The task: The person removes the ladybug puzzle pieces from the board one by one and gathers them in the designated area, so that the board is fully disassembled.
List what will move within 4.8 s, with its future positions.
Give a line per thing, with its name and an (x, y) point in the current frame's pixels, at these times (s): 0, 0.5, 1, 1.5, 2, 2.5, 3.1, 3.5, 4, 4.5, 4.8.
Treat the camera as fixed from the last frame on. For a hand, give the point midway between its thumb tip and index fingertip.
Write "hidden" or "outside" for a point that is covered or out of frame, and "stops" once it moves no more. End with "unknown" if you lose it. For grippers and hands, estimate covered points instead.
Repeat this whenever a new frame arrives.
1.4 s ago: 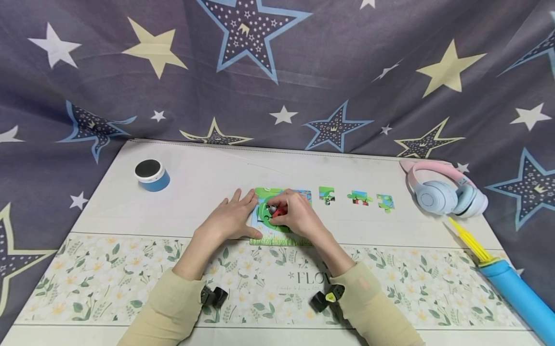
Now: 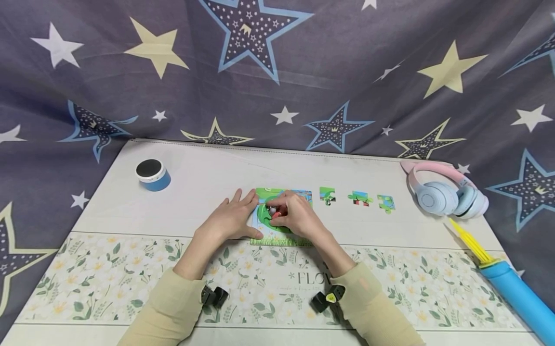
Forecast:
green puzzle piece with ladybug head: (269, 212) (270, 210) (271, 202) (285, 200) (310, 204) (330, 215) (328, 218) (329, 219) (329, 219) hidden hidden
right hand: (262, 213) (263, 209) (269, 198) (284, 199) (313, 205) (330, 214) (327, 216) (328, 210) (303, 190) (283, 203) (280, 214)

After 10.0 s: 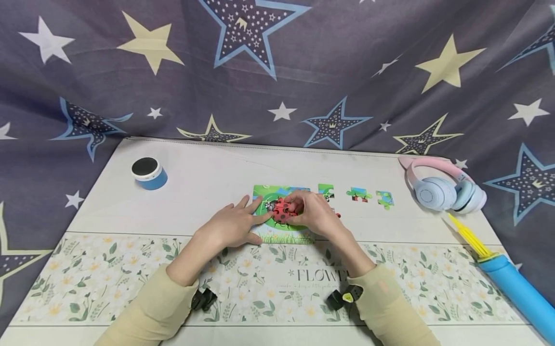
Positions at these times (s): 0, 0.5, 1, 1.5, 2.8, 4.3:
red puzzle piece with black spots: (283, 210) (284, 206) (320, 202) (349, 207) (360, 216) (361, 212)
right hand: (279, 212) (282, 209) (317, 205) (348, 212) (359, 208) (288, 207)

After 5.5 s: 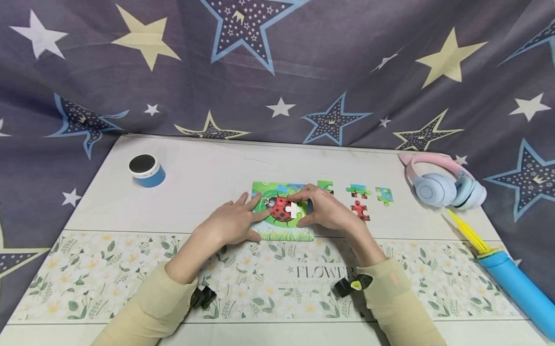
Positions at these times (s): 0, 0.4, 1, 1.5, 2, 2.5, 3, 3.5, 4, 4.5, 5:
red and green edge puzzle piece: (298, 209) (299, 208) (299, 209) (299, 208) (299, 205) (329, 200) (372, 202) (386, 210) (387, 215) stops
right hand: (286, 212) (286, 213) (286, 212) (287, 211) (288, 202) (320, 197) (364, 201) (375, 209) (377, 212) (380, 203) (351, 169)

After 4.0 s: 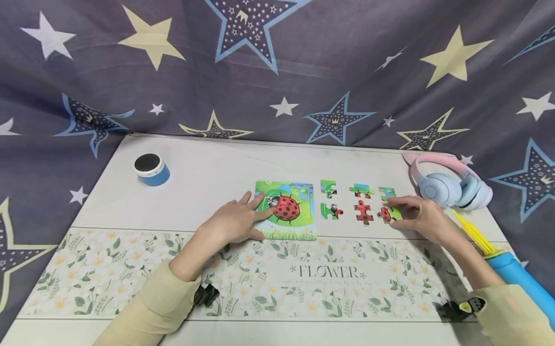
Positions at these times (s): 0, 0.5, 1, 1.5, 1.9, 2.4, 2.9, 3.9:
right hand: (381, 212) (383, 203) (354, 169) (310, 176) (293, 207) (291, 219) stops

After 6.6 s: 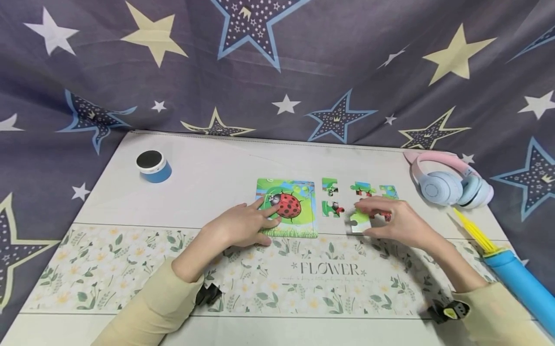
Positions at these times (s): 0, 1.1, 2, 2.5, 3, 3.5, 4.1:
light green corner puzzle piece with grass: (361, 221) (397, 232) stops
right hand: (353, 219) (388, 235) (350, 180) (312, 174) (285, 204) (280, 215) (277, 219)

